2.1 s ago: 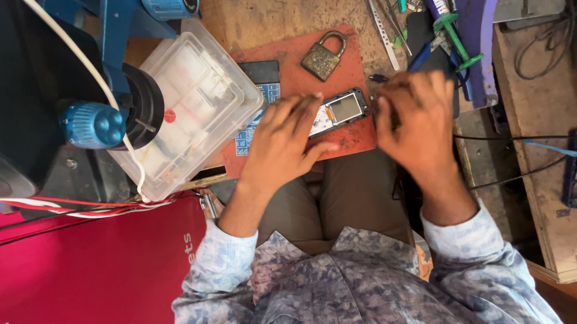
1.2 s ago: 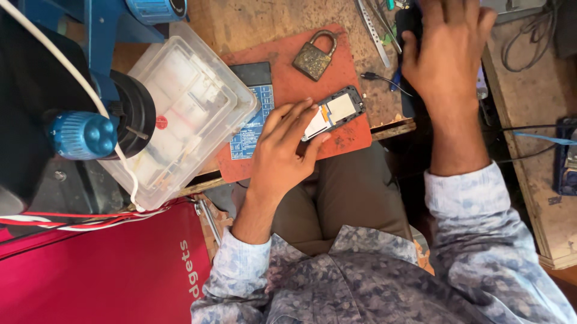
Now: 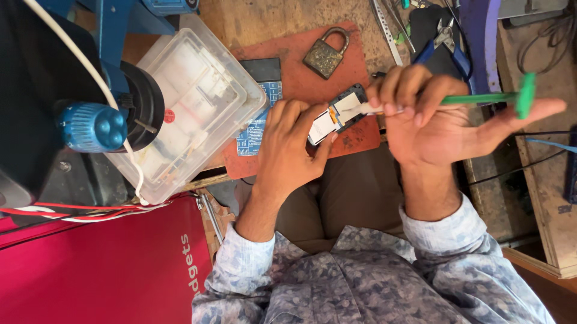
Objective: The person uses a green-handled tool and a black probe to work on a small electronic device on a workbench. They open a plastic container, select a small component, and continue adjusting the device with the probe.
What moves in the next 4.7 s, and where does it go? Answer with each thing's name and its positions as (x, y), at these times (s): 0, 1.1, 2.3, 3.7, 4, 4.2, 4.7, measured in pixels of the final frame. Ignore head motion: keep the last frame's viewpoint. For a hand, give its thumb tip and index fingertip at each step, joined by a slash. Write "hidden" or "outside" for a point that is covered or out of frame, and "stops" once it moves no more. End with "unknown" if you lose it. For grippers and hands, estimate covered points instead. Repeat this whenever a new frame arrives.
green-plunger flux syringe: (442, 101) (417, 108) (415, 117) (429, 24) stops
black soldering iron probe: hidden hidden hidden hidden hidden (451, 143) (401, 158)
right hand: (550, 122)/(421, 125) (508, 116)/(399, 134) (503, 127)/(399, 141) unknown

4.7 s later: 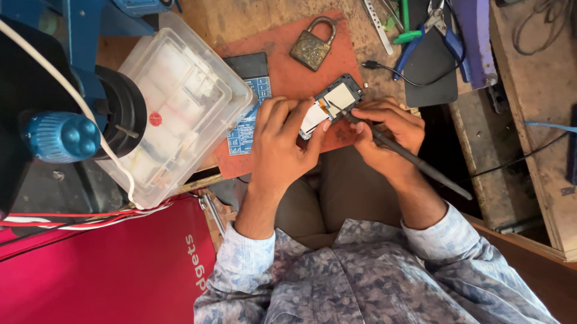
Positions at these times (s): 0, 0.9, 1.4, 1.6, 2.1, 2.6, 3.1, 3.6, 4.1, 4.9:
black soldering iron probe: (397, 148) (400, 146) (399, 147) (401, 147) (511, 169) (512, 164) (510, 163) (498, 162) (404, 136) (402, 137)
right hand: (353, 120)/(356, 110) (355, 121)/(357, 111) (355, 122)/(356, 114) (355, 121)/(357, 111) (515, 134)/(513, 129) (513, 125)/(514, 120) (512, 126)/(508, 119) (490, 116)/(488, 115) (360, 117)/(361, 108) (357, 118)/(358, 108)

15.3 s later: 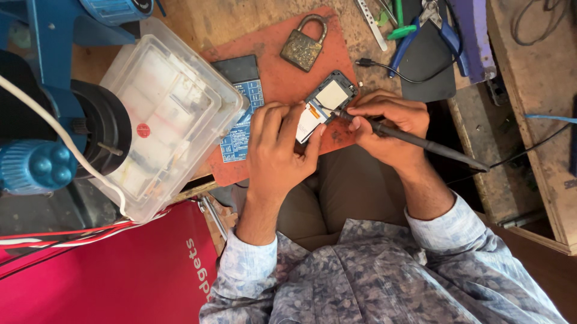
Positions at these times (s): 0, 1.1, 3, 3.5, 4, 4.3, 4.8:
small white LCD with orange ribbon: (308, 122) (311, 123) (300, 92) (309, 33) (286, 41) (275, 53) (275, 53)
clear plastic lidded container: (162, 121) (162, 121) (162, 121) (162, 121) (162, 121) (162, 121) (188, 135)
left hand: (319, 125)/(301, 104) (322, 126)/(304, 105) (340, 105)/(331, 77) (333, 47)/(319, 14) (300, 66)/(290, 39) (197, 216)/(185, 209) (162, 243)/(134, 231)

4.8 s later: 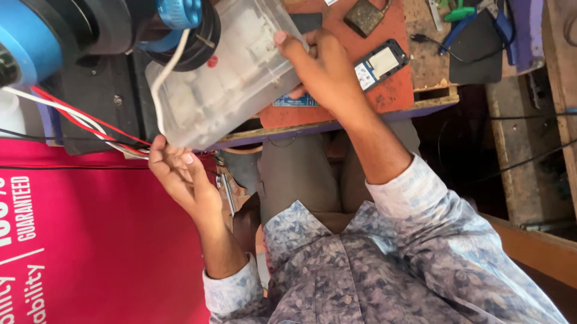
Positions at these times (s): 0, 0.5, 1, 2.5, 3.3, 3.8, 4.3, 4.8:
clear plastic lidded container: (225, 67) (331, 157) (343, 246) (359, 191) (349, 200) (344, 201) (338, 197) (342, 202)
left hand: (190, 153)/(163, 139) (195, 221)/(180, 194) (301, 262)/(311, 250) (353, 248)/(337, 206) (337, 246)/(330, 237) (286, 168)/(277, 155) (290, 176)/(273, 159) (314, 200)/(316, 189)
right hand: (282, 41)/(292, 46) (388, 124)/(378, 98) (288, 212)/(278, 191) (374, 222)/(365, 209) (387, 240)/(387, 222) (401, 199)/(397, 193) (400, 200)/(398, 188) (358, 218)/(355, 209)

